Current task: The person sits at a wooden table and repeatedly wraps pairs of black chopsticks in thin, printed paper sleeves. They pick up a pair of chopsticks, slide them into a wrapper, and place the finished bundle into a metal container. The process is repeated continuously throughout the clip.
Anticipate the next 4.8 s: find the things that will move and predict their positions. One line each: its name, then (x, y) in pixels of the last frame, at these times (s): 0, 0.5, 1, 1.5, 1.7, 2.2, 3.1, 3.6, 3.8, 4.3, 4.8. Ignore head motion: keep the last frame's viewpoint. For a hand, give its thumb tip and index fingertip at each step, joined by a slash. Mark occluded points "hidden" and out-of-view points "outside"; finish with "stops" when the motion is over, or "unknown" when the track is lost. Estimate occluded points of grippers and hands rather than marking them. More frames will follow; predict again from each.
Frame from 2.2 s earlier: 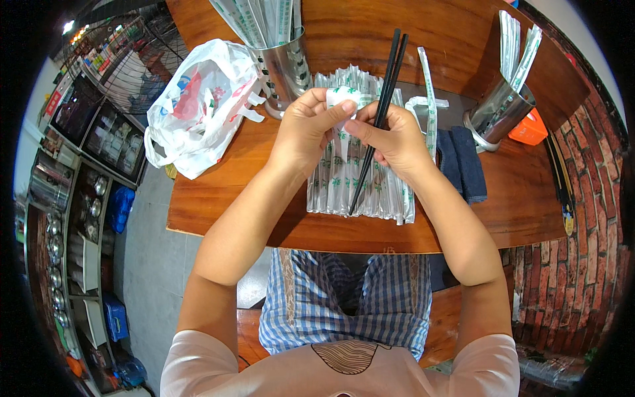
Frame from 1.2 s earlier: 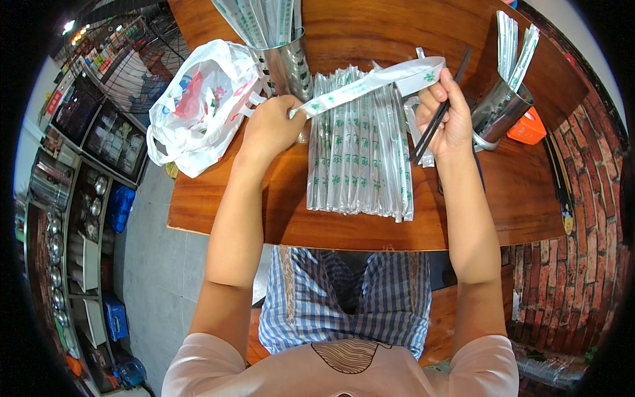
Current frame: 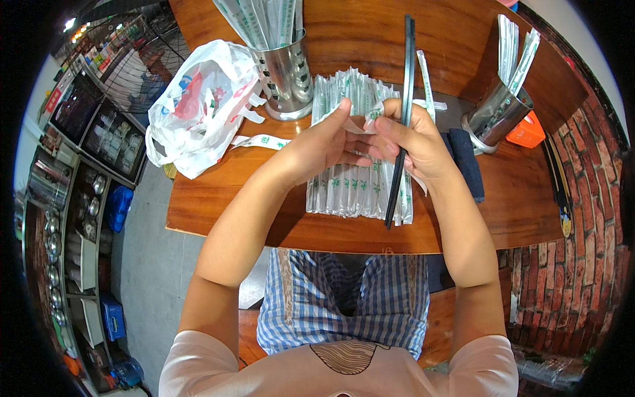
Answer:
pair of black chopsticks: (405, 121) (369, 131) (363, 166) (388, 127) (393, 125) (399, 112) (400, 117) (437, 101) (442, 99) stops
white paper sleeve with green print: (375, 117) (344, 139) (330, 182) (318, 173) (319, 175) (320, 171) (338, 183) (336, 182) (334, 184) (336, 184) (330, 172)
left hand: (342, 96)/(387, 135) (333, 95)/(348, 82) (289, 79)/(294, 58) (334, 120)/(365, 87) (336, 122)/(360, 84) (333, 115)/(353, 81) (356, 120)/(356, 121) (349, 111)/(350, 123) (350, 114)/(351, 124) (350, 113)/(352, 123) (338, 95)/(347, 115)
right hand: (378, 118)/(376, 130) (345, 162)/(350, 166) (364, 213)/(366, 215) (360, 122)/(348, 111) (365, 124)/(352, 106) (360, 131)/(353, 107) (374, 103)/(371, 116) (467, 77)/(441, 93) (473, 79)/(448, 92) (479, 81)/(452, 92) (473, 82)/(448, 94)

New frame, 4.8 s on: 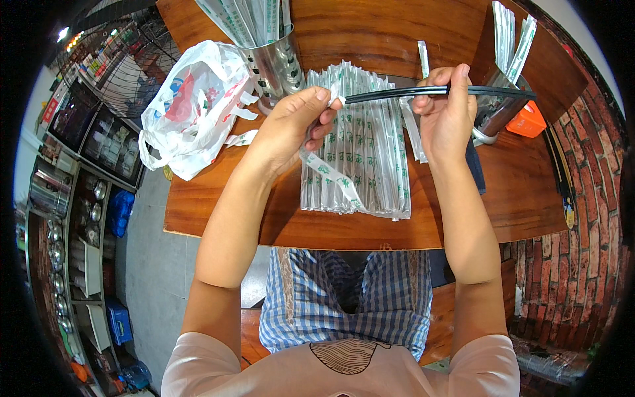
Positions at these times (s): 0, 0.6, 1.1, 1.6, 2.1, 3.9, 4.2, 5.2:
pair of black chopsticks: (439, 90) (441, 90) (444, 92) (440, 90) (403, 102) hidden hidden hidden
white paper sleeve with green print: (322, 169) (303, 187) (308, 185) (316, 186) (316, 183) (338, 189) (337, 192) (324, 182)
left hand: (327, 89)/(338, 109) (328, 96)/(352, 123) (340, 112)/(345, 113) (360, 143)/(360, 144) (363, 150)/(362, 148) (355, 114)/(352, 116) (356, 115)/(355, 115) (313, 91)/(313, 95)
right hand: (468, 69)/(443, 83) (475, 70)/(445, 83) (460, 68)/(433, 86) (449, 60)/(427, 85) (405, 70)/(393, 105) (378, 95)/(360, 87) (371, 107)/(357, 92) (327, 150)/(336, 155)

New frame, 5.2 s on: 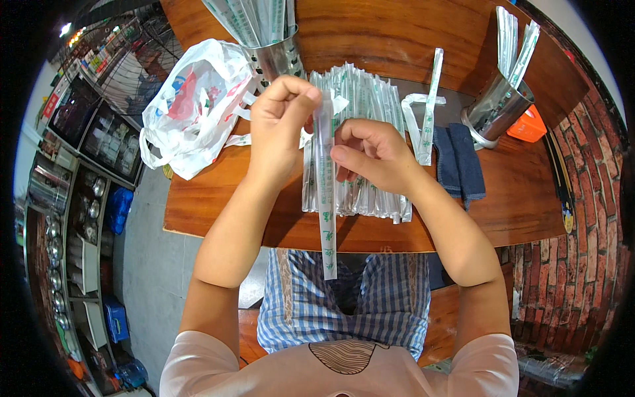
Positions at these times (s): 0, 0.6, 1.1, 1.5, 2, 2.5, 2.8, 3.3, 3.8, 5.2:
white paper sleeve with green print: (326, 184) (342, 171) (389, 131) (375, 140) (375, 146) (375, 152) (366, 131) (541, 68) (535, 54) hidden
left hand: (317, 92)/(316, 96) (331, 91)/(343, 95) (360, 175)/(360, 172) (364, 172)/(358, 172) (358, 179)/(354, 176) (370, 161)/(368, 159) (361, 143)/(356, 138) (329, 94)/(330, 98) (325, 94)/(325, 99) (346, 119)/(347, 110)
right hand: (330, 152)/(339, 157) (349, 124)/(351, 132) (424, 69)/(415, 75) (410, 75)/(401, 81) (441, 61)/(425, 63) (426, 69)/(419, 71) (397, 81)/(383, 85) (566, 75)/(561, 64) (528, 57)/(532, 61) (402, 133)/(409, 120)

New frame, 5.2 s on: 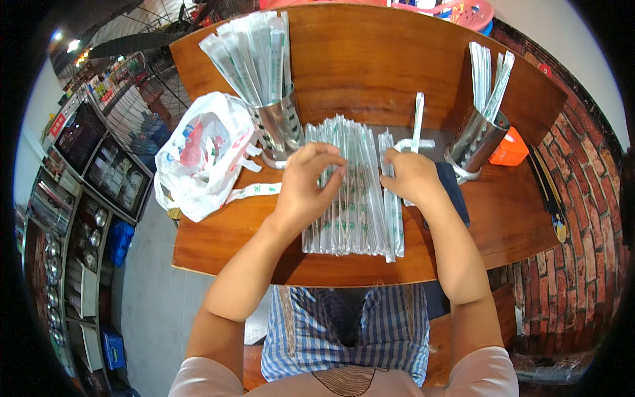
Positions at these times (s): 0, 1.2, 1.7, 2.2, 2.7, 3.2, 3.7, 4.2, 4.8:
wrapped pair of chopsticks: (394, 203) (394, 203) (394, 203) (398, 201) (392, 155) (360, 165) (375, 167) (369, 172) (370, 175)
left hand: (338, 170)/(339, 162) (344, 174)/(346, 169) (344, 174)/(346, 168) (342, 176)/(345, 169) (355, 183)/(355, 168) (361, 185)/(367, 183) (364, 195)/(368, 193) (360, 191)/(364, 196) (350, 183)/(369, 187)
right hand: (389, 177)/(395, 165) (386, 175)/(394, 165) (390, 175)/(400, 157) (393, 169)/(397, 155) (383, 140)/(386, 130) (367, 141)/(363, 134) (378, 133)/(373, 137) (375, 132)/(382, 147) (392, 134)/(372, 119)

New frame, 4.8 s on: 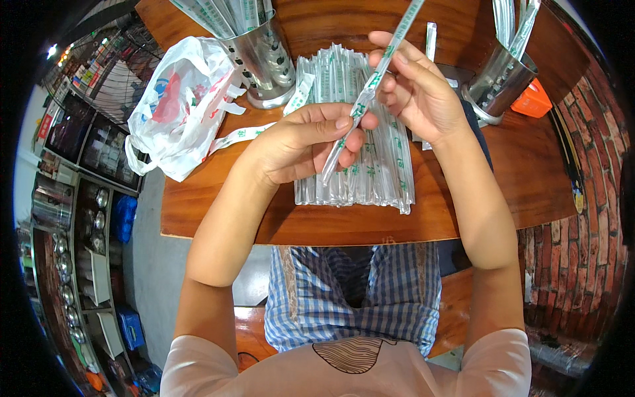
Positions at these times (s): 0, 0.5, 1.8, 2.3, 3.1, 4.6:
wrapped pair of chopsticks: (373, 85) (386, 77) (379, 101) (388, 101) (566, 28) (536, 41)
left hand: (348, 114)/(374, 121) (351, 105)/(368, 108) (362, 144)/(359, 142) (359, 142)/(355, 140) (337, 90)/(345, 101) (340, 95)/(343, 105)
right hand: (402, 54)/(374, 38) (406, 42)/(392, 39) (405, 43)/(404, 52) (437, 31)/(427, 37) unknown

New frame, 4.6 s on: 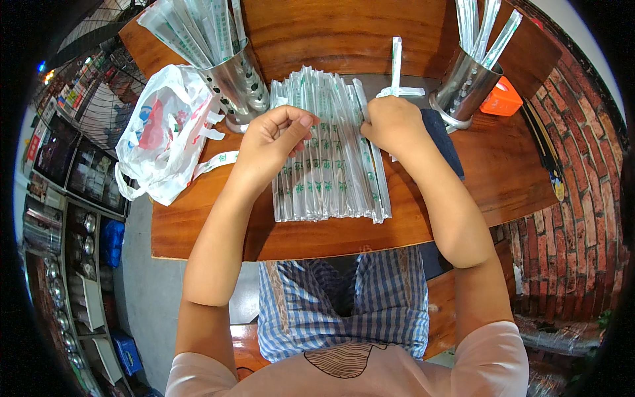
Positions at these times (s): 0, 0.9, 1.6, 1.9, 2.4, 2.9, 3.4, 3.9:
wrapped pair of chopsticks: (374, 149) (345, 118) (339, 126) (334, 134) (332, 141) (317, 131) (330, 119) (342, 107)
left hand: (311, 117)/(315, 126) (341, 155)/(340, 160) (345, 154)/(336, 161) (342, 149)/(332, 158) (336, 139)/(330, 155) (309, 115)/(322, 144) (313, 116)/(349, 129) (330, 134)/(345, 147)
right hand: (372, 125)/(381, 122) (356, 85)/(354, 88) (346, 89)/(346, 91) (343, 93)/(341, 98) (342, 95)/(333, 102) (365, 92)/(341, 86) (362, 83)/(349, 85) (336, 116)/(334, 101)

